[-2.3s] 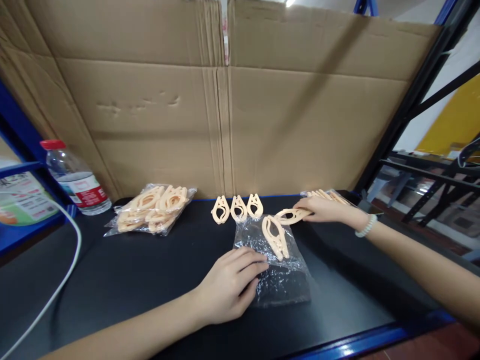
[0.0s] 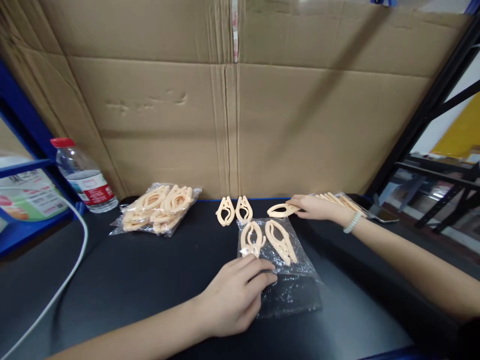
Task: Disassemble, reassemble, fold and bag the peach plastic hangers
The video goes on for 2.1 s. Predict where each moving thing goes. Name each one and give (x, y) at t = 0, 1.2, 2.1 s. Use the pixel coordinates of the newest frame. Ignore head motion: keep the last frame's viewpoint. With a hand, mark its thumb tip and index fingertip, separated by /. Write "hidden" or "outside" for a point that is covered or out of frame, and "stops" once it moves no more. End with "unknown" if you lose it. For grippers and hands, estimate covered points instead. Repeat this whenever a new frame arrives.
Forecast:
peach folded plastic hanger: (283, 210) (283, 234) (283, 234)
peach folded plastic hanger: (244, 210) (244, 210) (259, 205)
left hand: (257, 292)/(279, 282) (259, 288)/(284, 274) (258, 289)/(282, 283)
right hand: (294, 211)/(286, 210) (294, 264)/(299, 273) (272, 200)/(268, 204)

